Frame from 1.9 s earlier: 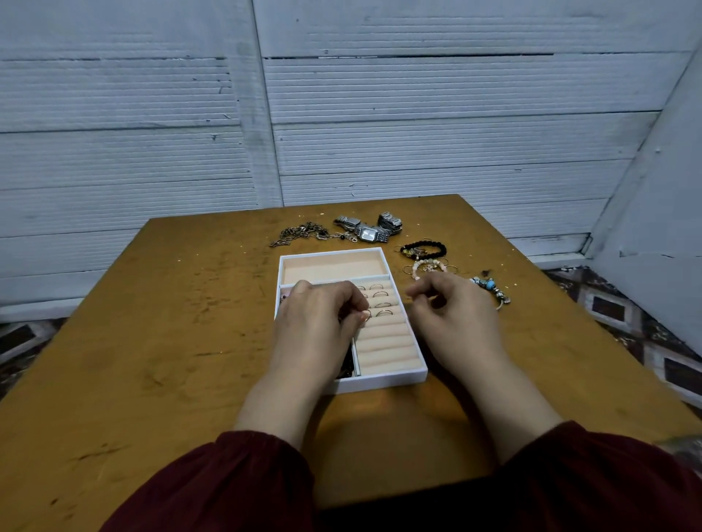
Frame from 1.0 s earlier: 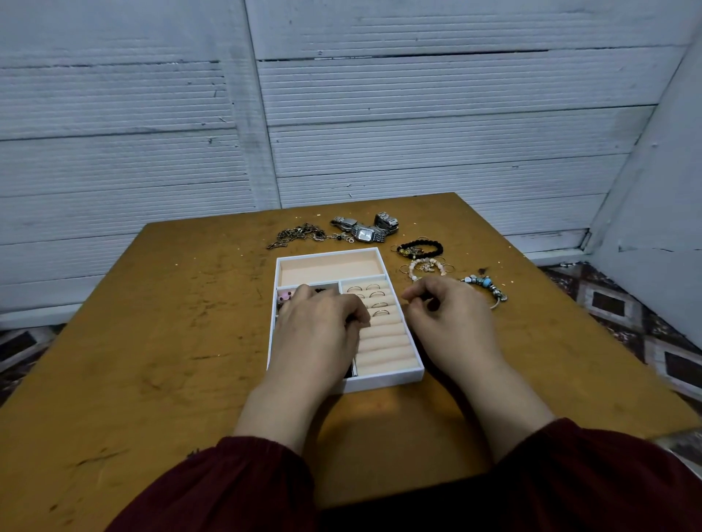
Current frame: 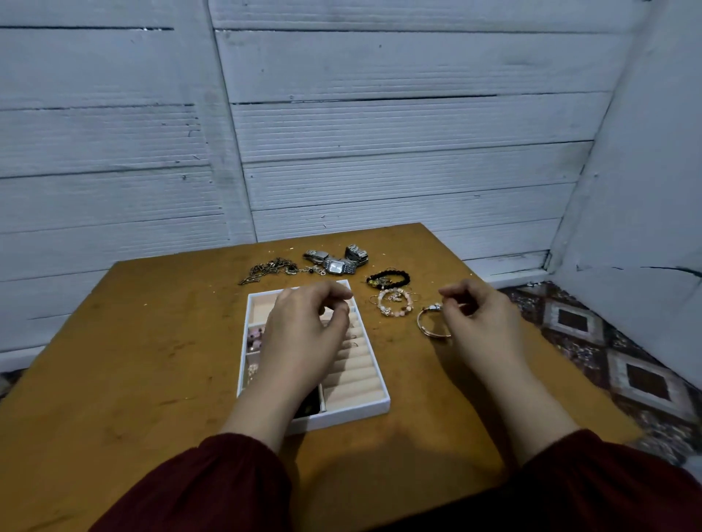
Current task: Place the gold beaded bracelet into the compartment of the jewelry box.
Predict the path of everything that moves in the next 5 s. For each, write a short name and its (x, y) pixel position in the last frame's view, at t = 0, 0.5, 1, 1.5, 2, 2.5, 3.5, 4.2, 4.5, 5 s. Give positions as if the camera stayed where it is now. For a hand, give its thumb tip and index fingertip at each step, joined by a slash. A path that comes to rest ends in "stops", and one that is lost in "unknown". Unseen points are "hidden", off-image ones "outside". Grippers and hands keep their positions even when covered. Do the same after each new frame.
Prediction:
gold beaded bracelet: (395, 303) (395, 303) (406, 299) (407, 298) (394, 266) (379, 247) (388, 254) (362, 265) (329, 267) (248, 310)
thin gold ring: hidden hidden hidden (415, 297) (415, 297) hidden hidden (399, 272) (370, 283) (312, 315)
left hand: (344, 299)/(357, 293) (395, 275)/(403, 274) (414, 306)/(399, 300) (406, 301)/(398, 293) (390, 251)/(383, 261) (373, 231)/(376, 242) (381, 237)/(385, 242) (356, 247)/(360, 252) (319, 245)/(323, 251) (239, 289)/(240, 291)
right hand: (447, 297)/(438, 292) (443, 273)/(435, 268) (431, 274)/(424, 271) (429, 275)/(423, 273) (422, 277)/(417, 277) (411, 282)/(414, 279) (413, 290)/(419, 291) (408, 275)/(401, 268) (375, 288)/(371, 275) (317, 314)/(311, 307)

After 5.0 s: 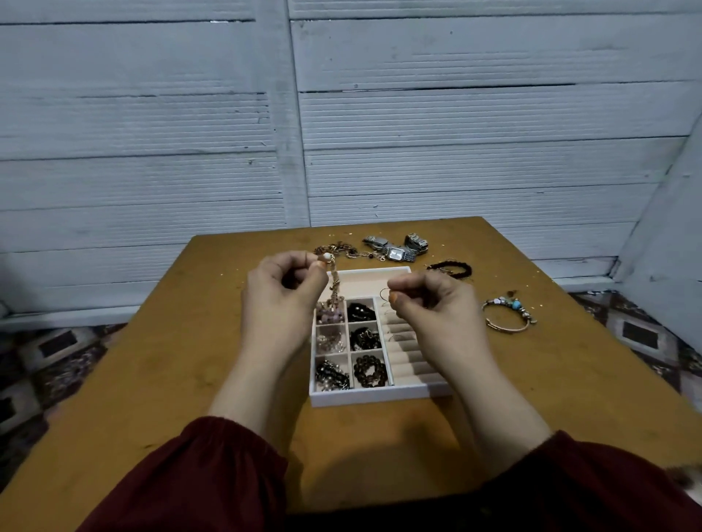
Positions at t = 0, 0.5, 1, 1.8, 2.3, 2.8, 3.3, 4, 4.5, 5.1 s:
gold beaded bracelet: (332, 282) (335, 305) (342, 297) (346, 298) (349, 297) (348, 296) (348, 295) (347, 283) (340, 284) (330, 317)
thin gold ring: (386, 294) (416, 316) (415, 331) (414, 334) stops
left hand: (322, 263)/(327, 264) (323, 289)/(327, 287) (329, 281)/(332, 278) (332, 283)/(336, 281) (334, 282)/(337, 278) (332, 282)/(334, 277) (332, 280)/(335, 276) (328, 269)/(335, 266) (323, 267)/(332, 266) (321, 296)/(330, 295)
right hand: (391, 294)/(388, 286) (424, 320)/(419, 312) (421, 326)/(417, 322) (419, 327)/(411, 324) (421, 329)/(413, 328) (421, 331)/(414, 331) (455, 318)/(452, 289) (440, 326)/(437, 302) stops

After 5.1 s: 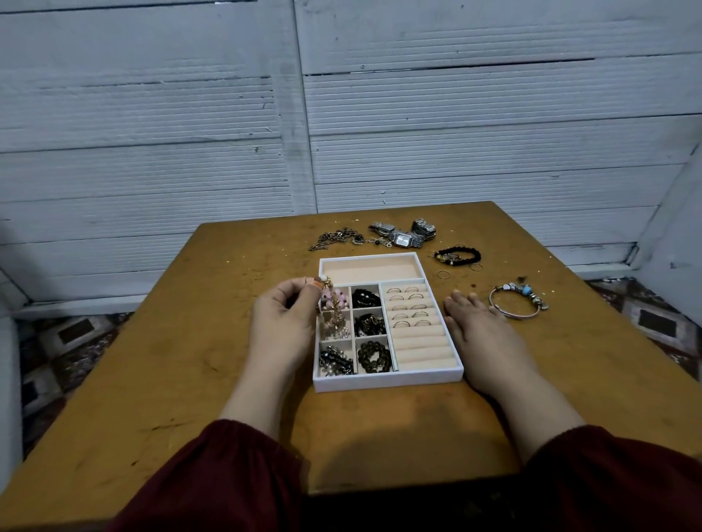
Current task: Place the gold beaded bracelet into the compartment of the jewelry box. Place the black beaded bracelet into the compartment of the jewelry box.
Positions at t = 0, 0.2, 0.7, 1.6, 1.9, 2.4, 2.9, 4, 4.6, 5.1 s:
gold beaded bracelet: (332, 303) (332, 309) (334, 316) (342, 320) (340, 322) (337, 322) (341, 323) (337, 322) (337, 322) hidden
left hand: (323, 282)/(332, 281) (324, 284)/(335, 285) (321, 291)/(326, 290) (336, 295)/(331, 310) (346, 285)/(334, 307) (328, 303)/(328, 322) (331, 304)/(326, 317) (331, 305)/(327, 307) (439, 273)/(445, 270) (467, 250)/(475, 247)
right hand: (447, 312)/(443, 289) (447, 312)/(444, 288) (445, 312)/(442, 289) (447, 312)/(442, 289) (446, 312)/(442, 289) (447, 313)/(442, 290) (446, 312)/(443, 290) (446, 311)/(442, 289) (456, 307)/(446, 294) (510, 256)/(497, 246)

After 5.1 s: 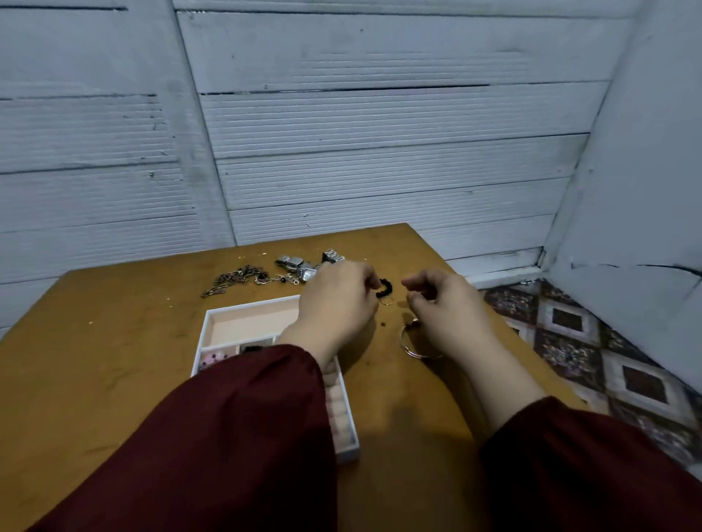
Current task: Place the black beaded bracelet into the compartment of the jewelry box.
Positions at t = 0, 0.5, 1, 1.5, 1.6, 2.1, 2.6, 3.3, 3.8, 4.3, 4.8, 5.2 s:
black beaded bracelet: (382, 289) (377, 289) (371, 270) (357, 257) (356, 258) (353, 262) (358, 264) (357, 267) (349, 267) (280, 274) (228, 317) (207, 318)
thin gold ring: (388, 302) (388, 302) (388, 302) hidden hidden hidden hidden (385, 304) (381, 288) (337, 306) (282, 395) (282, 407)
left hand: (369, 288)/(379, 283) (371, 287)/(366, 278) (365, 252)/(360, 261) (353, 233)/(352, 239) (353, 232)/(352, 239) (350, 236)/(350, 241) (355, 239)/(356, 245) (354, 242)/(355, 248) (340, 241)/(341, 244) (267, 249)/(268, 250) (201, 299)/(201, 296) (175, 300)/(173, 297)
right hand: (412, 291)/(400, 281) (402, 277)/(393, 268) (388, 284)/(389, 280) (383, 291)/(385, 290) (383, 292)/(385, 292) (381, 298)/(396, 299) (380, 303)/(390, 305) (382, 309)/(388, 302) (388, 286)/(380, 282) (345, 304)/(341, 302) (293, 385)/(286, 388) (290, 395)/(279, 395)

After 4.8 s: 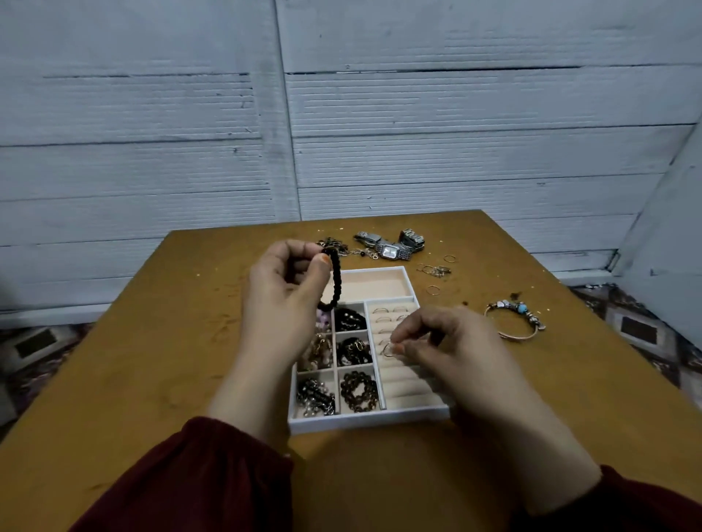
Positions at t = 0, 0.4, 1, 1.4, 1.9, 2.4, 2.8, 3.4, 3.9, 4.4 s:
black beaded bracelet: (330, 279) (312, 279) (312, 282) (315, 283) (329, 283) (349, 298) (350, 328) (358, 355) (355, 371) (360, 378)
thin gold ring: (389, 350) (389, 361) stops
left hand: (323, 256)/(325, 253) (302, 255)/(304, 251) (302, 256)/(303, 253) (307, 257)/(309, 254) (317, 257)/(319, 254) (339, 273)/(343, 270) (337, 300)/(340, 301) (348, 324)/(352, 327) (348, 340)/(348, 326) (346, 371)/(354, 355)
right hand: (396, 344)/(393, 344) (394, 352)/(386, 350) (394, 356)/(381, 357) (394, 355)/(381, 357) (452, 311)/(435, 289) (440, 322)/(422, 295) stops

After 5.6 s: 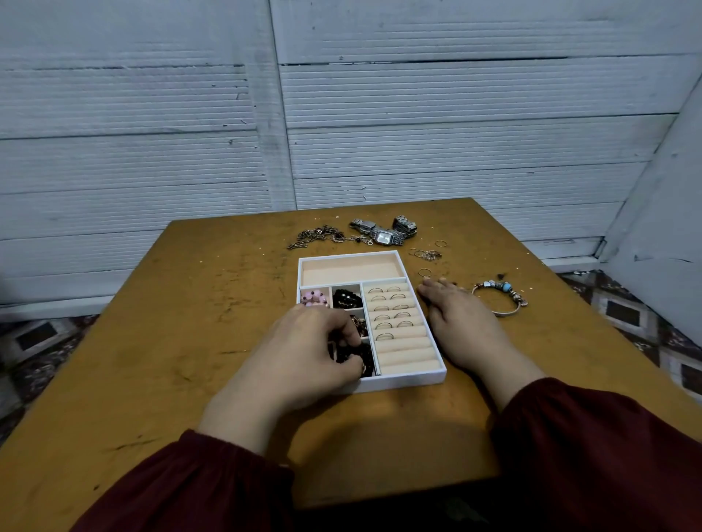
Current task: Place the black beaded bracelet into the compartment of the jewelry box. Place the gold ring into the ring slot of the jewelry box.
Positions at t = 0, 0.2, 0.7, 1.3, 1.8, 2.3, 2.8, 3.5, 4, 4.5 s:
left hand: (364, 353)/(357, 343) (377, 354)/(351, 340) (343, 354)/(337, 358) (336, 341)/(345, 342) (360, 348)/(350, 339) (347, 294)/(351, 311) (400, 268)/(408, 269) (412, 229)/(421, 227) (418, 238)/(426, 236) (434, 244)/(438, 247)
right hand: (432, 303)/(415, 281) (432, 304)/(415, 281) (432, 303)/(415, 280) (433, 303)/(416, 280) (432, 303)/(415, 279) (433, 304)/(415, 280) (442, 293)/(428, 287) (440, 252)/(433, 250) (427, 268)/(432, 267) (431, 276)/(435, 274)

